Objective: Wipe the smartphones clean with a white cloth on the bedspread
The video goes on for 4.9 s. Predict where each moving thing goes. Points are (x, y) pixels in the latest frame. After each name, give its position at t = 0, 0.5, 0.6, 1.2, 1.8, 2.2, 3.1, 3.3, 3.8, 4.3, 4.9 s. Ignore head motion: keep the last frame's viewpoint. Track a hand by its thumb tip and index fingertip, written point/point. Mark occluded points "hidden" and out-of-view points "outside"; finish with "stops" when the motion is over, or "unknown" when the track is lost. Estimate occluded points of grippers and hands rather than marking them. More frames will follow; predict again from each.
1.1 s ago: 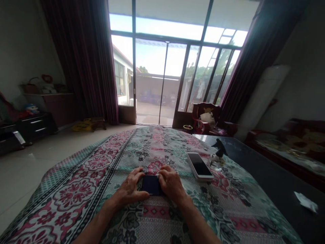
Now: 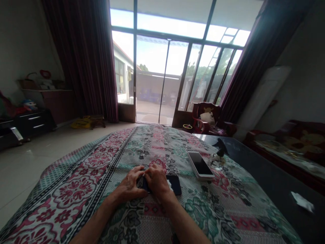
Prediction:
white cloth: (169, 184) (179, 197) (172, 176) (173, 188) (174, 177) (173, 176) (172, 177) (168, 178) (172, 188) (171, 181) (159, 179)
right hand: (147, 173)/(145, 174) (170, 174)/(168, 176) (172, 174)/(170, 176) (152, 173)/(150, 175) (176, 175)/(174, 176) (175, 175)/(173, 175) (175, 175)/(172, 176) (172, 176)/(168, 177) (149, 177)/(145, 179) (175, 179)/(171, 180) (162, 177)/(159, 181)

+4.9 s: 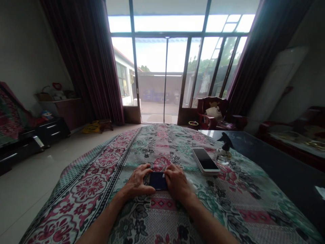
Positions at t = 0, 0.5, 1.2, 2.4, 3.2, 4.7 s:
white cloth: (164, 176) (182, 187) (177, 180) (179, 190) (179, 187) (183, 186)
dark blue smartphone: (164, 182) (168, 179) (168, 181) stops
right hand: (166, 173)/(163, 177) (156, 185)/(153, 189) (154, 174)/(152, 178) (154, 187)/(152, 192) (155, 184)/(152, 186) (159, 176)/(156, 178)

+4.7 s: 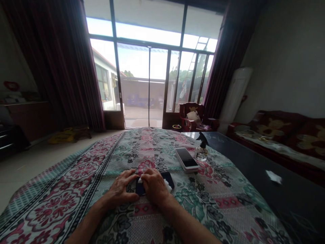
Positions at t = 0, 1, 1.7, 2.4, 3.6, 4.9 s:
white cloth: (167, 186) (170, 182) (152, 174) (150, 177) (171, 197) (165, 190)
right hand: (144, 179)/(140, 183) (148, 176)/(146, 180) (154, 171)/(152, 175) (154, 177)/(151, 179) (144, 192)/(142, 196) (142, 188)/(139, 190)

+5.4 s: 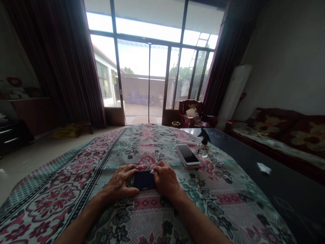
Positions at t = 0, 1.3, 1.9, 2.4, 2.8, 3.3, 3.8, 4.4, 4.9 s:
white cloth: (152, 171) (142, 179) (157, 171) (151, 167) (166, 177) (161, 166) (165, 178) (158, 169) (161, 170)
dark blue smartphone: (150, 180) (150, 178) (149, 179) (150, 174) (154, 174) (152, 174) stops
left hand: (134, 191)/(138, 172) (133, 191)/(137, 171) (134, 191)/(138, 169) (137, 184)/(141, 166) stops
right hand: (156, 172)/(152, 173) (147, 179)/(142, 180) (162, 173)/(157, 172) (157, 168)/(152, 169) (146, 174)/(141, 174) (166, 166)/(161, 167) (169, 176)/(163, 177) (162, 170)/(159, 173) (165, 172)/(159, 173)

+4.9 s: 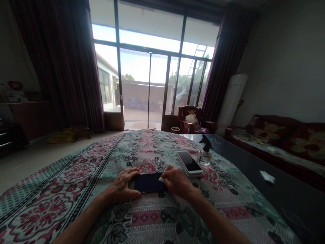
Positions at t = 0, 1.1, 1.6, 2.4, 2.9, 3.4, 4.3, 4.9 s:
white cloth: (161, 179) (155, 179) (166, 185) (143, 192) (155, 184) (162, 185) (135, 180) (143, 189)
dark blue smartphone: (151, 183) (151, 183) (152, 183) (155, 184) (151, 184) (155, 184) (156, 185) (159, 192)
left hand: (138, 195)/(141, 175) (138, 195)/(141, 174) (135, 197)/(140, 173) (134, 197)/(140, 174) (132, 197)/(140, 175) (132, 197)/(140, 175) (132, 197)/(137, 178) (141, 216)/(143, 175)
right hand: (166, 181)/(160, 182) (159, 181)/(156, 184) (172, 183)/(165, 187) (147, 192)/(143, 197) (160, 182)/(157, 188) (138, 186)/(135, 191) (140, 179)/(134, 182) (147, 187)/(141, 192)

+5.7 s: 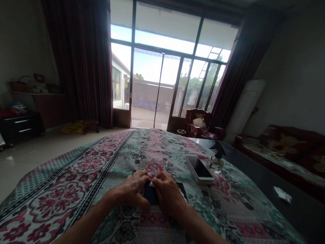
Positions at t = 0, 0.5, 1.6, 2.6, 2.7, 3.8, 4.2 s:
white cloth: (152, 184) (172, 184) (173, 198) (157, 200) (160, 200) (168, 187) (166, 193)
right hand: (157, 186)/(152, 186) (177, 184)/(172, 188) (181, 201)/(173, 204) (162, 203)/(159, 207) (166, 202)/(161, 206) (173, 191)/(170, 193) (171, 196)/(166, 199)

